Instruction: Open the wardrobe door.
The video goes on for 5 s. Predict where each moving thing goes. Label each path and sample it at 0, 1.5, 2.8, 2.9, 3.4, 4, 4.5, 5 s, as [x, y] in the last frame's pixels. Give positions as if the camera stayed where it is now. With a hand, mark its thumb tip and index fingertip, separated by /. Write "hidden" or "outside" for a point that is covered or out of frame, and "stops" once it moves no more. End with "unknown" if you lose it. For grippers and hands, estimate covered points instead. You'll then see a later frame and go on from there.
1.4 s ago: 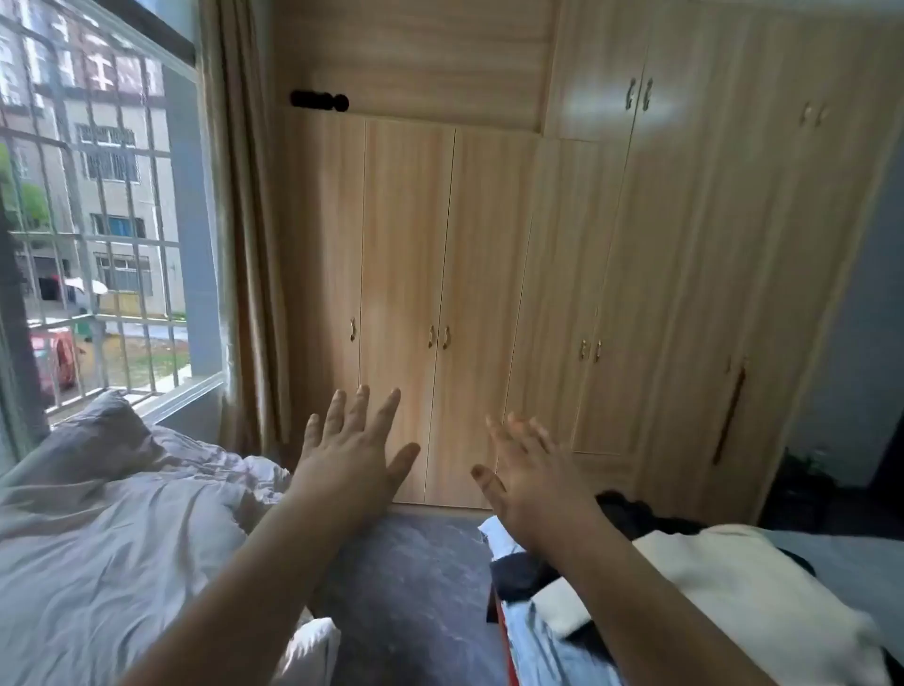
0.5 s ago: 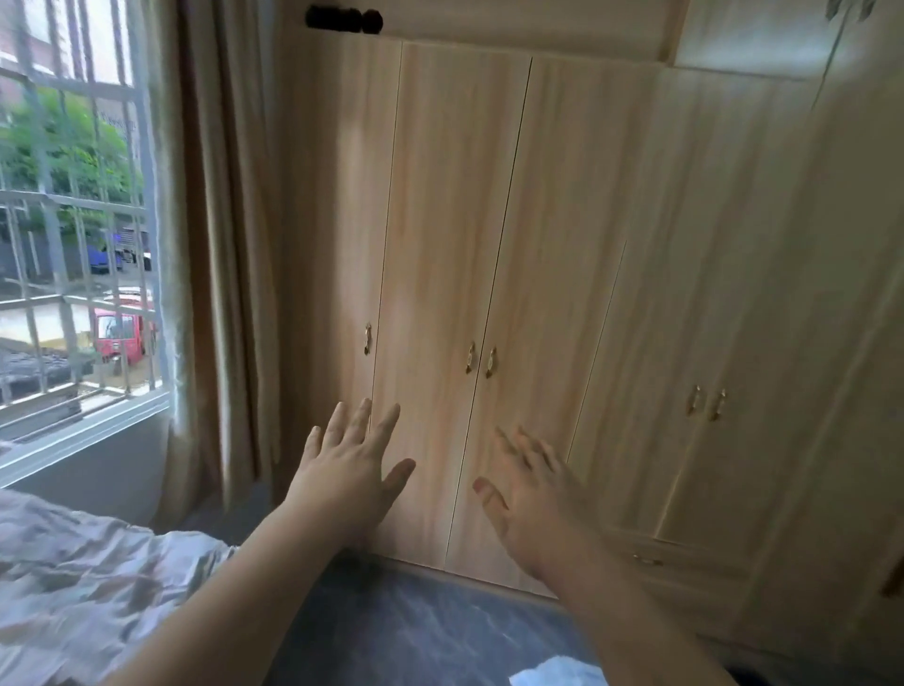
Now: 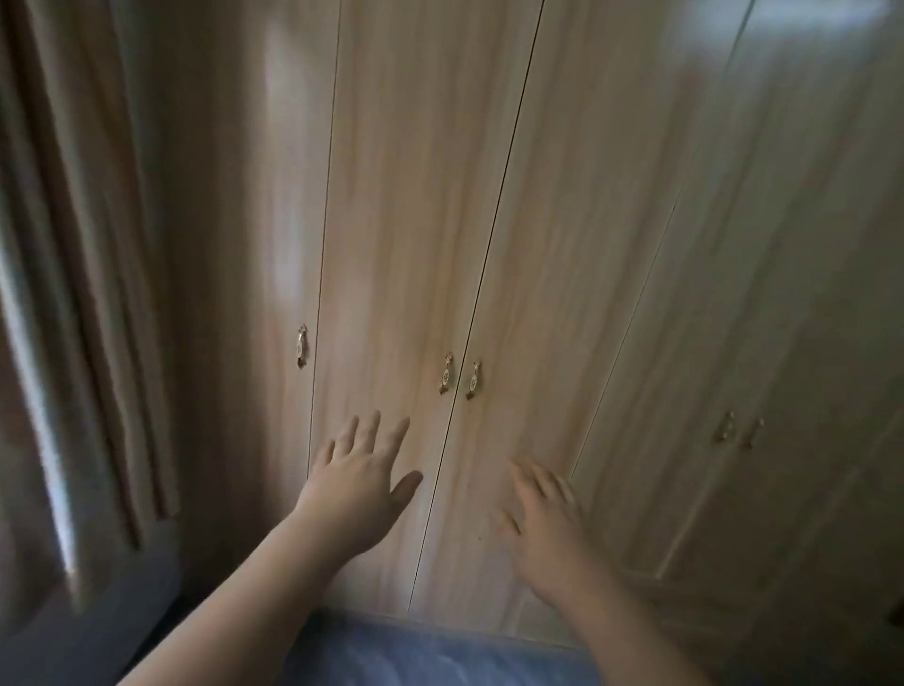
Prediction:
wooden wardrobe door, right-hinged: [551, 283] [537, 341] [624, 402] stops
wooden wardrobe door, left-hinged: [403, 269] [403, 269] [403, 269] [403, 269] [403, 269] [426, 277] [402, 318] [310, 335]
left hand: [420, 462]/[403, 404] [456, 391]/[454, 365] [580, 506]/[579, 466] [559, 493]/[556, 454] [459, 408]/[457, 378] [449, 385]/[448, 369] [404, 435]/[409, 430] [293, 468]/[301, 443]
right hand: [495, 492]/[512, 446] [463, 401]/[477, 384] [623, 535]/[638, 485] [596, 521]/[606, 474] [486, 438]/[495, 403] [468, 418]/[478, 393] [432, 461]/[440, 424] [347, 476]/[353, 435]

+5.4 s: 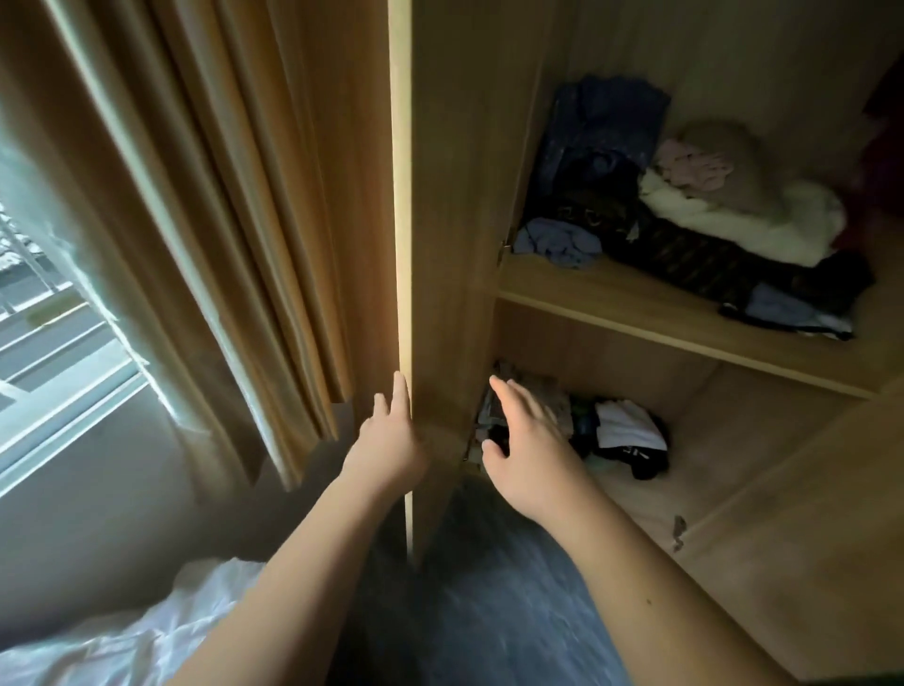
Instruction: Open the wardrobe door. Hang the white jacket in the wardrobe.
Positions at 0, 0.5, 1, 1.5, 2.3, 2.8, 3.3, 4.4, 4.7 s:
wooden wardrobe door, left-hinged: [452, 240] [472, 287] hidden hidden hidden hidden hidden hidden hidden
left hand: [427, 434]/[400, 366] [619, 520]/[634, 451] outside unknown
right hand: [486, 435]/[495, 370] [728, 578]/[769, 513] outside unknown

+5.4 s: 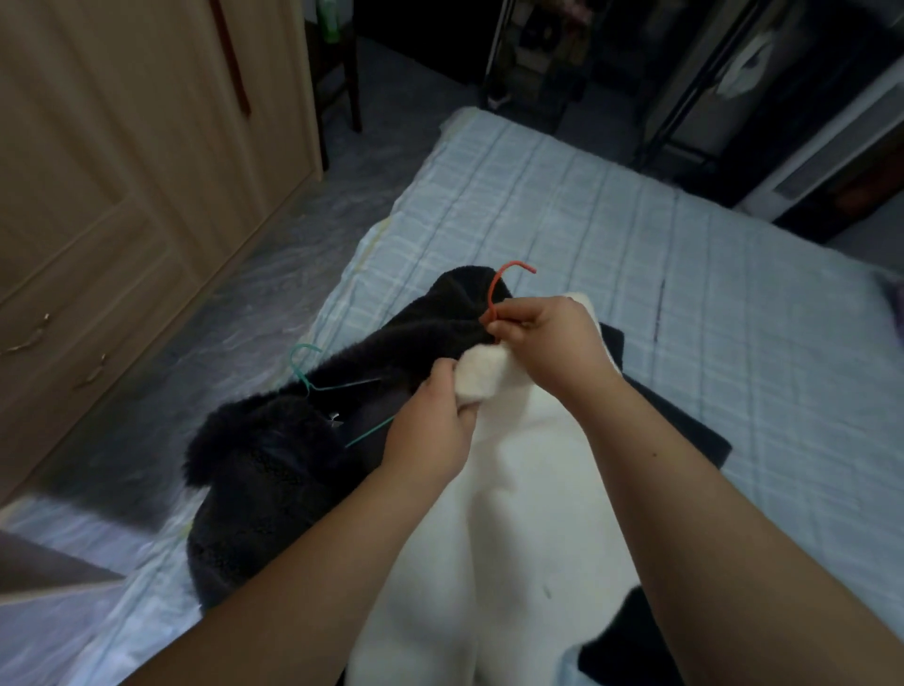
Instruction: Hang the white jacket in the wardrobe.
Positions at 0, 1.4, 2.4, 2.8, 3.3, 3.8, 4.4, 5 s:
white jacket on a red hanger: [501, 523] outside outside hidden hidden hidden hidden hidden

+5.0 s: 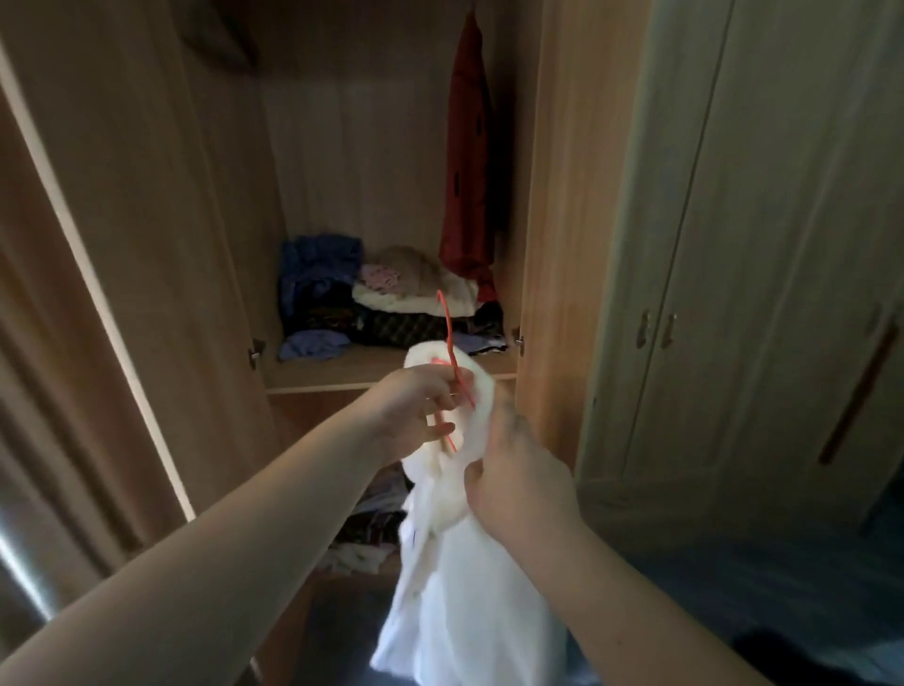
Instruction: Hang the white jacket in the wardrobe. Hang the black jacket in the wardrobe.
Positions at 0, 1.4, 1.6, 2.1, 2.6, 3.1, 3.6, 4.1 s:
white jacket on a red hanger: [459, 552] [430, 180] [434, 142] [436, 95] [437, 102] [439, 140] [439, 140] hidden
left hand: [445, 413]/[477, 384] [356, 124]/[353, 87] [358, 99]/[355, 55] [358, 32]/outside [362, 50]/[357, 15] [390, 79]/[387, 48] [465, 204]/[473, 178] [613, 422]/[650, 393]
right hand: [473, 450]/[496, 377] [432, 96]/[441, 97] [435, 60]/[443, 55] [436, 14]/[443, 9] [436, 24]/[443, 18] [418, 68]/[423, 34] [487, 208]/[497, 171] [646, 465]/[698, 442]

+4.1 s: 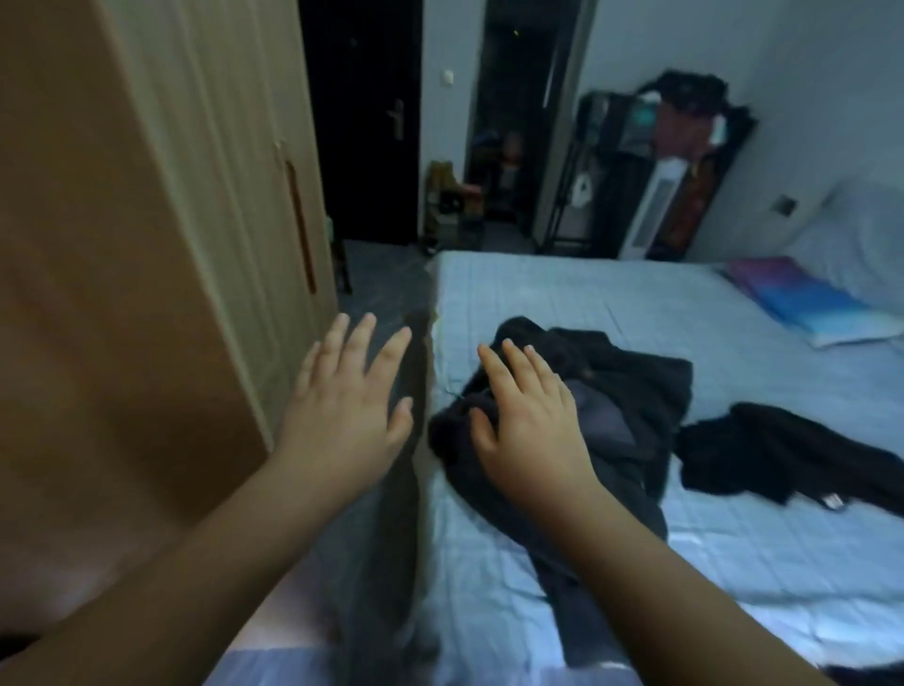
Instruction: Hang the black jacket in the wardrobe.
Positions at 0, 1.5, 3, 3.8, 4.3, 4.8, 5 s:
black fur-collared jacket on a green hanger: [572, 438] [572, 438] [532, 419] [524, 448] [530, 416] [620, 354] [692, 340]
left hand: [408, 402]/[397, 333] [514, 404]/[493, 389] [480, 413]/[469, 399] [483, 428]/[459, 420] [489, 390]/[482, 386] [570, 298]/[558, 303] [617, 277]/[602, 283]
right hand: [476, 408]/[487, 344] [566, 388]/[558, 366] [528, 392]/[525, 396] [491, 405]/[481, 408] [499, 370]/[491, 368] [598, 300]/[580, 281] [675, 265]/[670, 236]

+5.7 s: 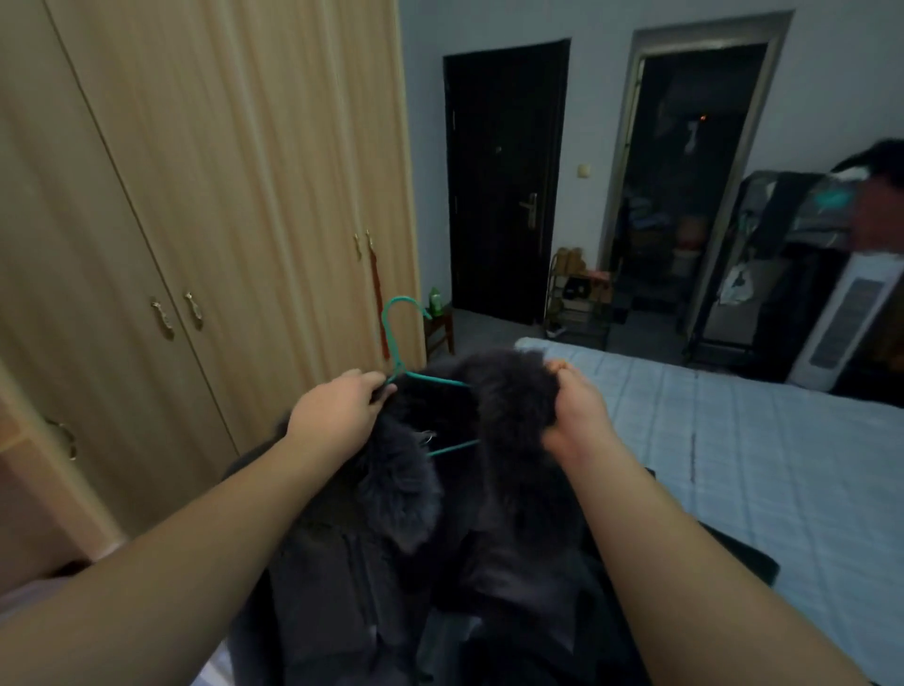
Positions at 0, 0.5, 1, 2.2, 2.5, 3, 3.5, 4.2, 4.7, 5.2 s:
black fur-collared jacket on a green hanger: [424, 545] [434, 462] [453, 411] [501, 402] [490, 435] [490, 443] [494, 446] [491, 434] [440, 507] outside
left hand: [396, 386]/[378, 398] [423, 261]/[407, 285] [435, 157]/[435, 171] [490, 161]/[486, 176] [518, 205]/[518, 210] [495, 294]/[497, 266] [552, 261]/[528, 279] [488, 243]/[504, 244] [386, 314]/[416, 291] outside
right hand: [535, 378]/[532, 368] [528, 418]/[494, 402] [534, 257]/[530, 150] [544, 170]/[565, 103] [504, 233]/[536, 225] [550, 204]/[581, 261] [550, 221]/[544, 246] [495, 314]/[519, 292] [440, 369]/[438, 316] outside/[31, 407]

